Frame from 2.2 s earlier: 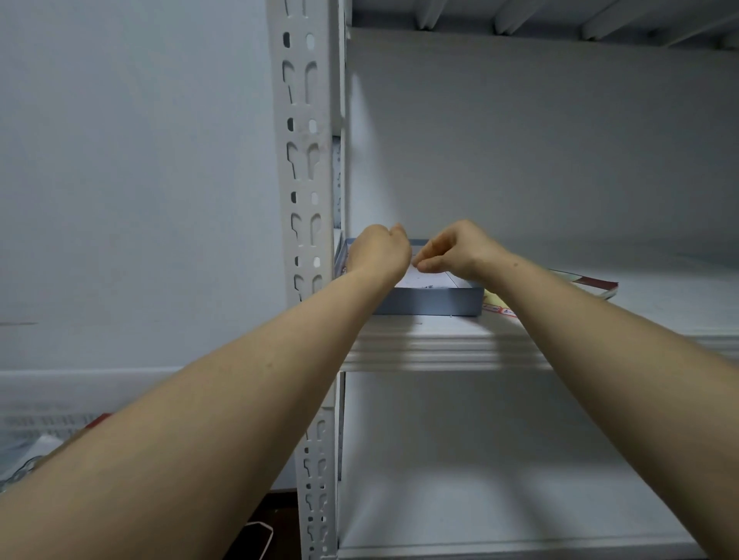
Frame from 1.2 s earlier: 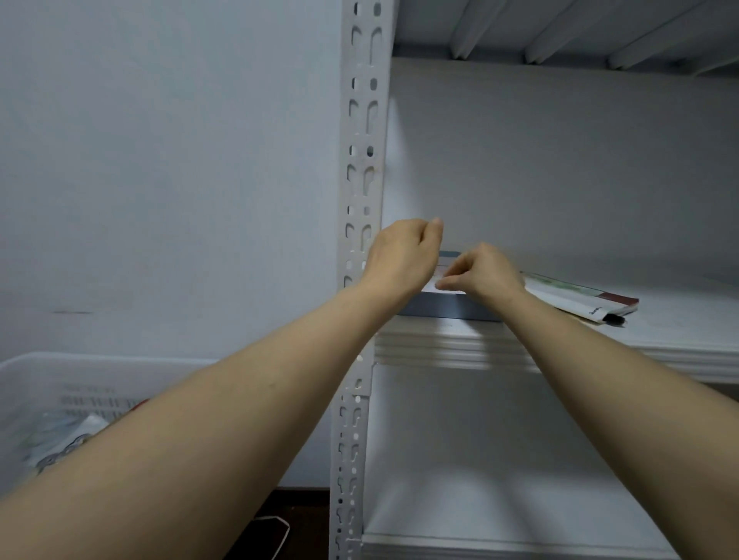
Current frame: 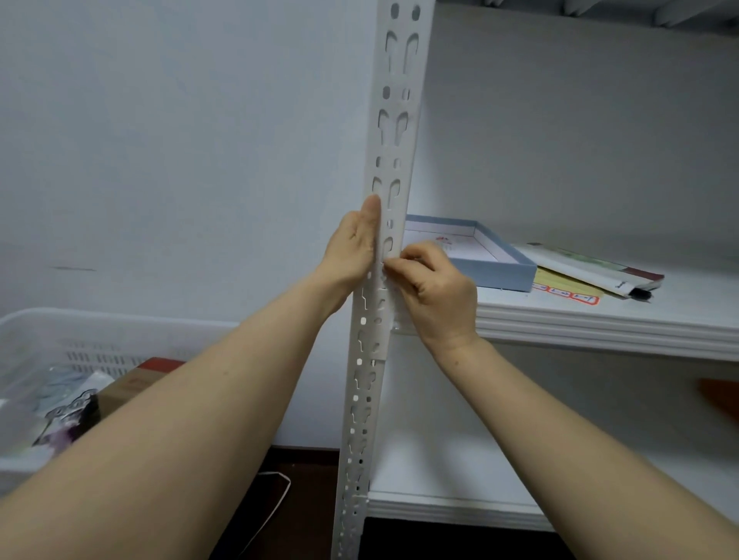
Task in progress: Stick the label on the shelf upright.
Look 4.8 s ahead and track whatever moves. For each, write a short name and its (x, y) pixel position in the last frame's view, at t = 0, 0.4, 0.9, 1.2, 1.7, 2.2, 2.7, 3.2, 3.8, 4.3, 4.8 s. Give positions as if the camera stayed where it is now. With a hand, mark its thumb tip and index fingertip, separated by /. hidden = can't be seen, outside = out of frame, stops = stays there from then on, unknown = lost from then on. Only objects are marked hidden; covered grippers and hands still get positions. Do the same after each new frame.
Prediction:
right hand: (394, 261)/(388, 259) (400, 260)/(396, 263) (397, 259)/(391, 260) (404, 255)/(393, 260) (401, 257)/(395, 262) (392, 261)/(394, 256) (403, 246)/(393, 256) (405, 254)/(399, 249) (398, 248)/(404, 262) (404, 250)/(397, 256) (401, 256)/(396, 259)

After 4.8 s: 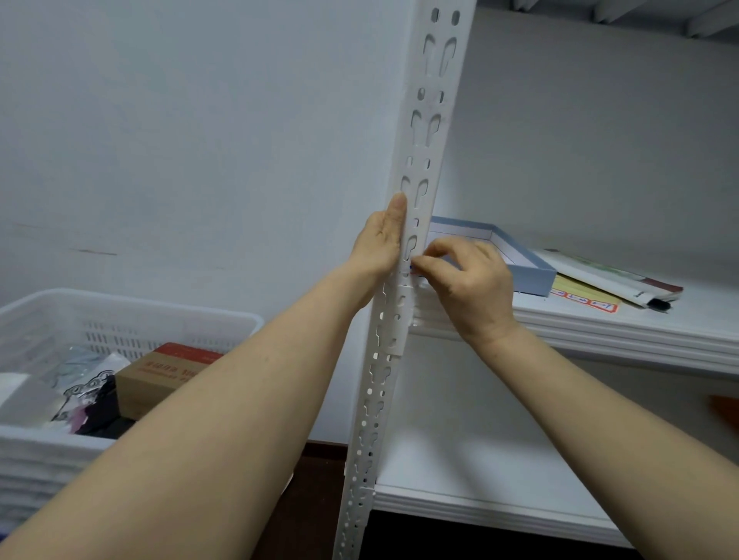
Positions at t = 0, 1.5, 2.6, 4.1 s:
right hand: (424, 254)/(419, 257) (426, 239)/(431, 257) (433, 253)/(441, 264) (436, 251)/(436, 260)

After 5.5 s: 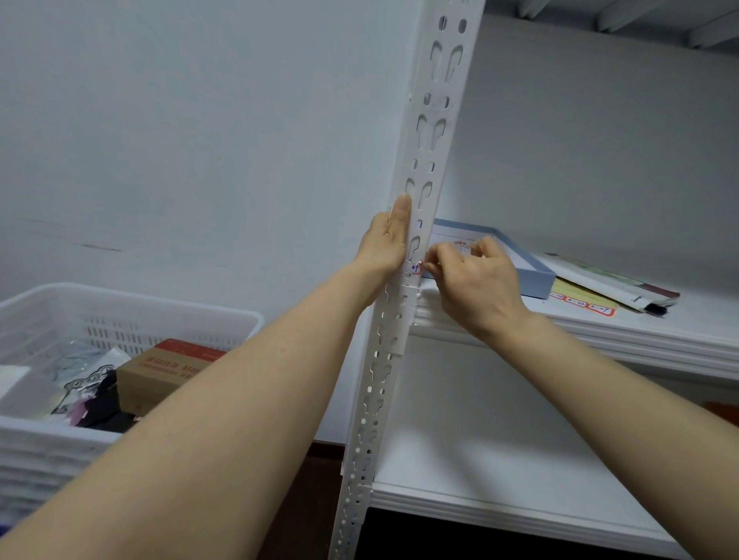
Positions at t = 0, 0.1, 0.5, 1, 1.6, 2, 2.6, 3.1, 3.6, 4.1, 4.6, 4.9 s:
left hand: (407, 192)/(415, 241) (407, 189)/(413, 240) (409, 189)/(412, 241) (408, 190)/(414, 235) (410, 186)/(411, 240) (439, 216)/(439, 184) (518, 227)/(509, 219) (500, 215)/(511, 228) (500, 228)/(510, 235) (510, 228)/(508, 229) (505, 227)/(515, 230) (505, 232)/(514, 232)
right hand: (433, 250)/(445, 260) (427, 252)/(440, 256) (434, 239)/(438, 258) (453, 260)/(440, 265) (452, 247)/(456, 255) (505, 222)/(497, 231) (530, 236)/(518, 241) (531, 233)/(511, 222) (525, 227)/(521, 220) (512, 222)/(518, 215) (521, 212)/(513, 217) (524, 216)/(527, 234)

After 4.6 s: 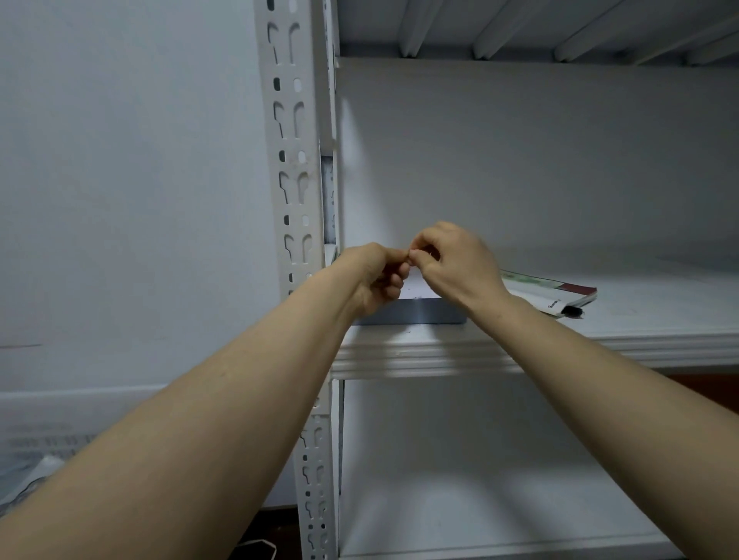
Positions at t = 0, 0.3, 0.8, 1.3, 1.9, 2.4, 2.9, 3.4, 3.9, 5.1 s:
left hand: (405, 261)/(412, 264) (405, 267)/(412, 266) (386, 262)/(391, 265) (378, 267)/(384, 268) (339, 254)/(362, 221) (280, 253)/(306, 284) (300, 297)/(311, 283) (317, 319)/(285, 268) (317, 323)/(288, 267) (314, 325)/(288, 270)
right hand: (414, 245)/(410, 250) (422, 247)/(429, 264) (408, 257)/(419, 277) (427, 281)/(411, 254) (378, 259)/(373, 254) (325, 321)/(322, 312) (327, 320)/(327, 319) (352, 328)/(316, 291) (342, 329)/(312, 299) (342, 333)/(313, 302)

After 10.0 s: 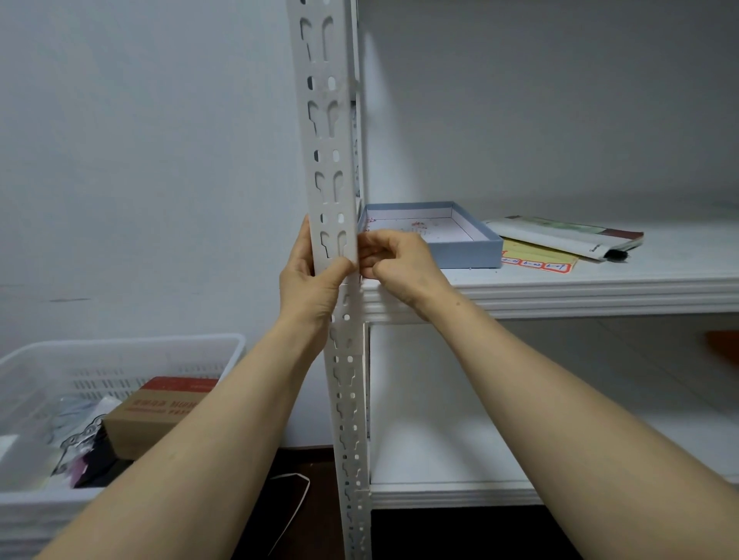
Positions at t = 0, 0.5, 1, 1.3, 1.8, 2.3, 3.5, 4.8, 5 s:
left hand: (350, 268)/(327, 218) (351, 269)/(335, 218) (348, 266)/(329, 218) (354, 268)/(328, 220) (351, 269)/(331, 219) (354, 269)/(329, 218) (348, 272)/(337, 222) (326, 235)/(335, 225) (327, 234)/(336, 226)
right hand: (372, 272)/(343, 247) (374, 273)/(344, 248) (374, 273)/(343, 248) (373, 274)/(345, 247) (374, 274)/(345, 249) (373, 275)/(345, 249) (373, 274)/(344, 250) (347, 249)/(356, 257) (349, 242)/(361, 261)

